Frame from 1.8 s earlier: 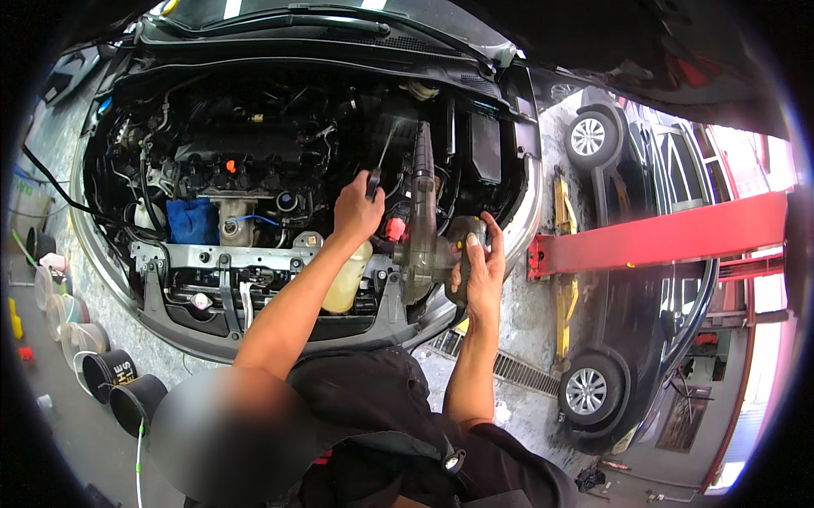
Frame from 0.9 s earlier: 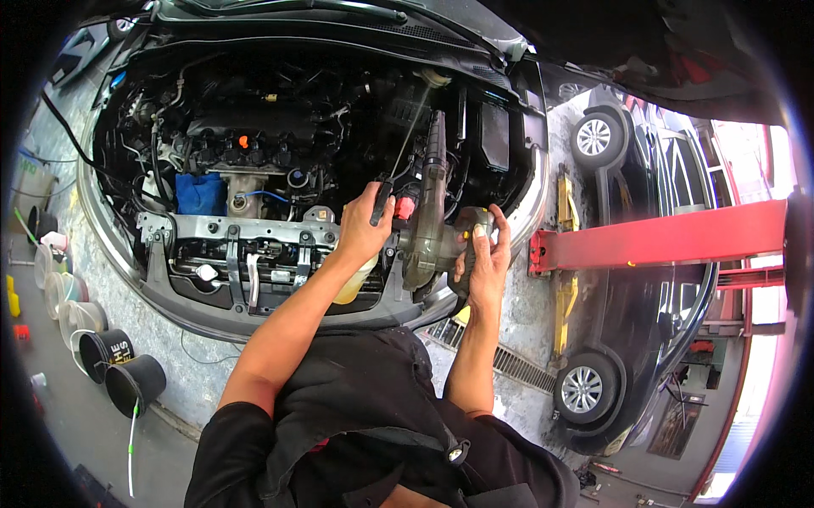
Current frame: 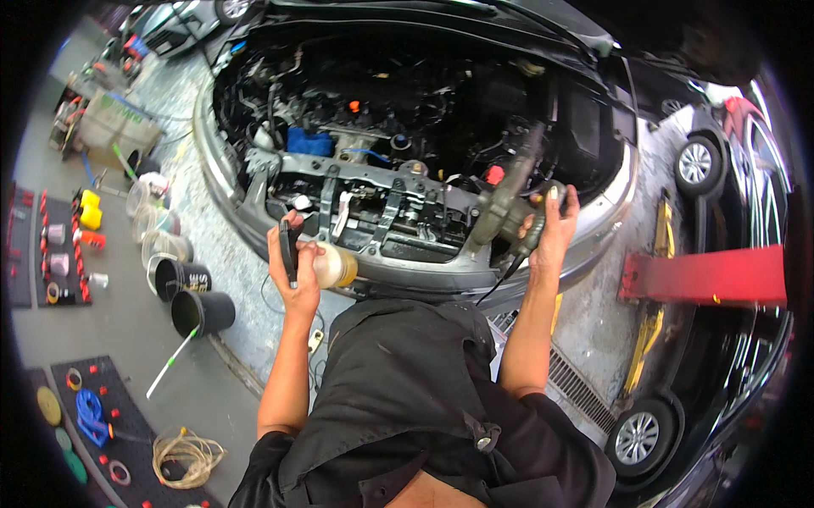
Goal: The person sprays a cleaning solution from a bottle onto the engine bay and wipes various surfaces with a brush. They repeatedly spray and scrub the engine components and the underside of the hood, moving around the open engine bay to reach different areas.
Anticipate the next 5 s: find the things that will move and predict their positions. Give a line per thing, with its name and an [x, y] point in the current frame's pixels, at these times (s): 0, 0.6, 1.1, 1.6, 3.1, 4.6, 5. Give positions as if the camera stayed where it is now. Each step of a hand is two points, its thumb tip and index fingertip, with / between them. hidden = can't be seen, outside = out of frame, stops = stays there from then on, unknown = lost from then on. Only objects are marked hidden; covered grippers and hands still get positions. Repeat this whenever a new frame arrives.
spray bottle with yellow liquid: [323, 265] [277, 354] [232, 346] [190, 328] [161, 127] [118, 124] [134, 119]
handheld electric air blower: [511, 210] [500, 182] [514, 183] [507, 189] stops
left hand: [307, 247]/[294, 215] [251, 345]/[233, 329] [221, 336]/[209, 321] [180, 321]/[170, 309] [163, 127]/[164, 115] [118, 104]/[122, 87] [133, 95]/[140, 81]
right hand: [548, 191]/[568, 186] [523, 187]/[532, 188] [538, 191]/[546, 205] [291, 207]/[297, 187] [256, 47]/[263, 41] [191, 165]/[201, 156] [194, 167]/[209, 156]

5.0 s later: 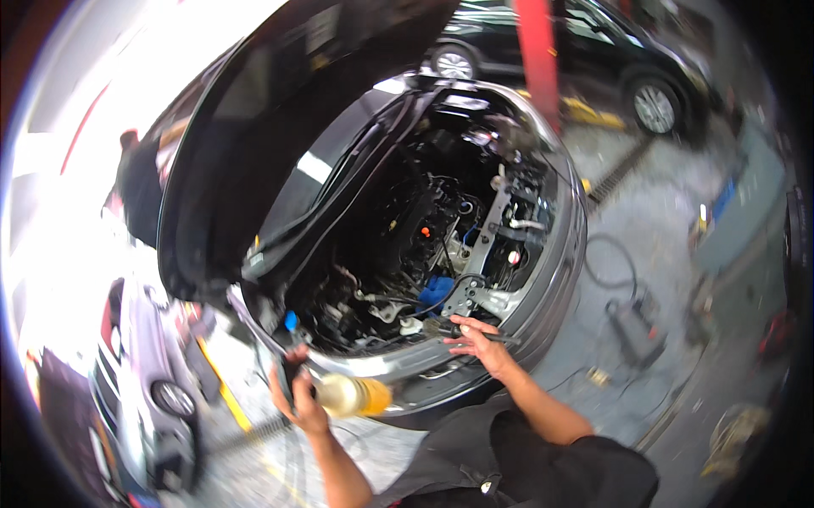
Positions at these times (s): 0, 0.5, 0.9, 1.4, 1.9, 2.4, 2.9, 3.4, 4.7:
spray bottle with yellow liquid: [341, 395] [384, 366] [469, 341] [450, 333] [462, 236] [461, 129] [430, 189] [410, 203] [404, 249]
black detailing brush: [463, 333] [491, 309] [537, 272] [526, 270] [535, 232] [475, 54] [434, 40] [423, 57] [406, 55]
left hand: [301, 376]/[291, 353] [345, 340]/[324, 326] [432, 320]/[417, 302] [418, 325]/[393, 307] [429, 225]/[405, 200] [429, 75]/[417, 72] [396, 135]/[385, 130] [367, 164]/[353, 157] [364, 219]/[350, 206]
right hand: [465, 326]/[452, 320] [484, 309]/[473, 303] [533, 268]/[522, 267] [521, 265]/[509, 265] [526, 226]/[514, 227] [466, 44]/[455, 31] [401, 22]/[392, 18] [401, 30]/[391, 25] [369, 48]/[362, 35]

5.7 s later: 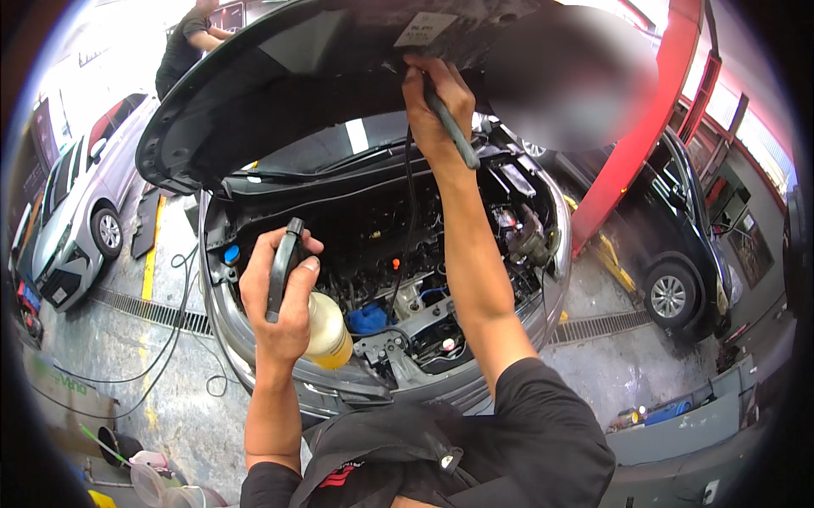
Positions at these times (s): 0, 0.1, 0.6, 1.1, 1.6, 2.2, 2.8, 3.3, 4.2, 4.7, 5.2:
spray bottle with yellow liquid: [320, 325] [323, 330] [259, 290] [181, 280] [164, 277] [158, 287] [152, 295] [160, 304] [161, 322] [162, 324] [177, 316]
black detailing brush: [439, 108] [441, 115] [391, 146] [339, 143] [263, 154] [214, 194] [194, 208] [204, 215] [210, 198] [184, 213] [204, 201]
left hand: [306, 267]/[304, 238] [307, 264]/[305, 236] [243, 188]/[252, 169] [187, 218]/[192, 202] [156, 226]/[162, 207] [150, 228]/[153, 220] [135, 261]/[138, 248] [137, 273]/[138, 261] [130, 297]/[121, 268] [133, 304]/[133, 289] [149, 293]/[149, 273]
right hand: [422, 73]/[420, 62] [424, 73]/[418, 64] [368, 91]/[367, 72] [310, 91]/[314, 73] [237, 115]/[243, 106] [193, 167]/[191, 153] [181, 189]/[178, 179] [195, 196]/[193, 189] [212, 196]/[213, 194] [183, 192]/[186, 182] [204, 173]/[204, 164]

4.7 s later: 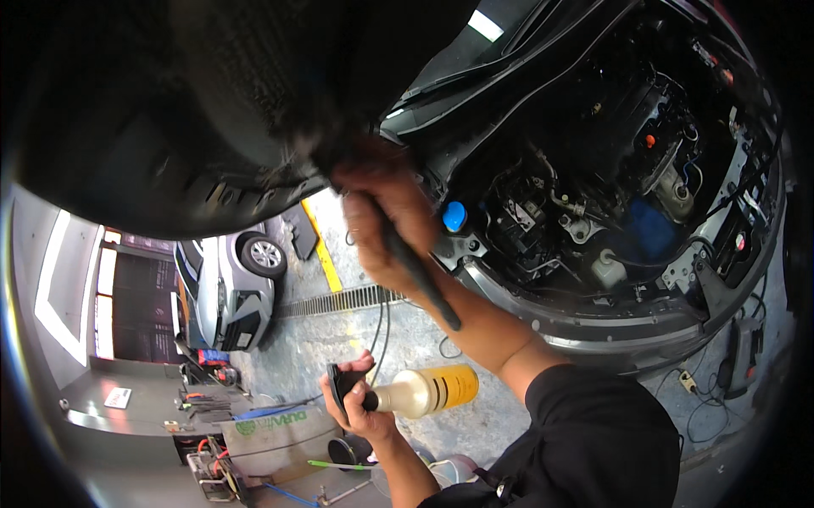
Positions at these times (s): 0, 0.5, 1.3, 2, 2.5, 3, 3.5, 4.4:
spray bottle with yellow liquid: [418, 392] [449, 384] [454, 391] [480, 372] [488, 377] [462, 381] [466, 352] [438, 298]
black detailing brush: [382, 229] [432, 183] outside [718, 31] [374, 274] [376, 245] [429, 153] [400, 197]
left hand: [358, 395]/[343, 371] [382, 379]/[362, 345] [388, 386]/[372, 355] [407, 357]/[373, 311] [431, 355]/[396, 306] [416, 363]/[400, 332] [406, 349]/[392, 318] [375, 261]/[367, 245]
right hand: [350, 190]/[343, 166] [386, 121]/[374, 99] [356, 58]/[327, 6] unknown

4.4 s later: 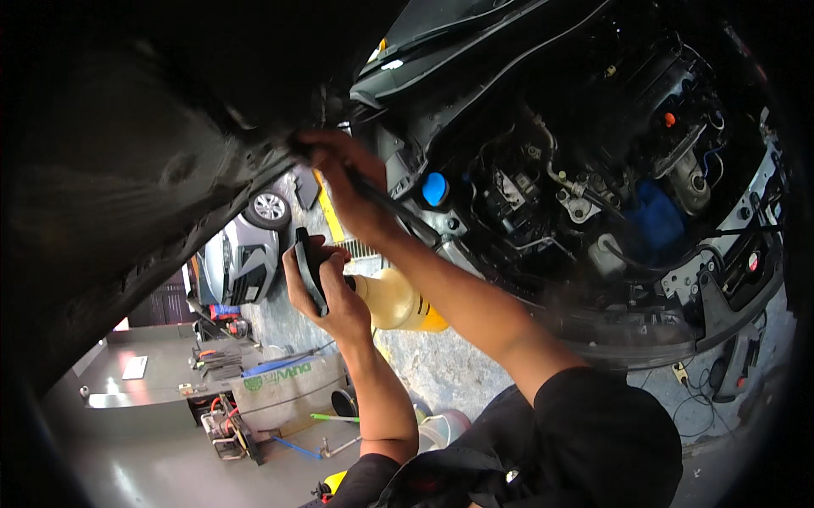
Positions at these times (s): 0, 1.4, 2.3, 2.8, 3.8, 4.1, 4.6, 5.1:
spray bottle with yellow liquid: [394, 300] [409, 312] [414, 304] [431, 288] stops
black detailing brush: [359, 184] [386, 113] [406, 106] [408, 90] outside [467, 9] outside [425, 64]
left hand: [328, 261]/[319, 244] [340, 302]/[319, 281] [346, 286]/[310, 255] [358, 273]/[340, 243] [357, 276]/[348, 256] [355, 279]/[333, 258] [351, 282]/[339, 265] [354, 289]/[344, 271]
right hand: [334, 142]/[324, 130] [369, 108]/[365, 103] [376, 86]/[363, 79] [396, 68]/[388, 66] outside outside outside [419, 48]/[408, 45]

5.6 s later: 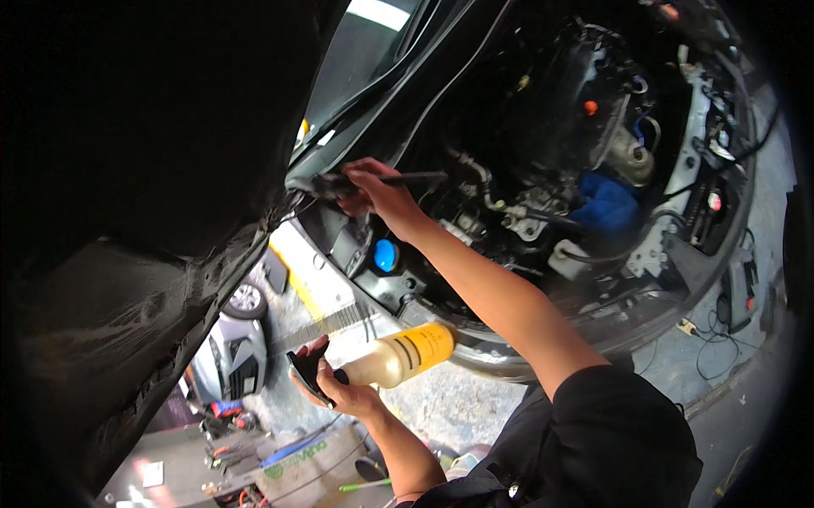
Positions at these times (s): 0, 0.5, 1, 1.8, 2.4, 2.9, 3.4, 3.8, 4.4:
spray bottle with yellow liquid: [398, 358] [417, 359] [658, 400] [781, 205] [654, 69] [650, 74] [648, 87] [649, 104] [644, 99]
black detailing brush: [369, 183] [607, 327] [763, 289] hidden outside outside outside outside outside
left hand: [318, 363]/[305, 347] [376, 333]/[366, 315] [625, 406]/[612, 378] [770, 174]/[753, 136] [605, 32]/[560, 19] [620, 57]/[578, 42] [628, 85]/[596, 70] [630, 102]/[600, 92] [626, 99]/[598, 88]
right hand: [354, 174]/[345, 176] [606, 306]/[583, 310] [762, 289]/[749, 289] unknown

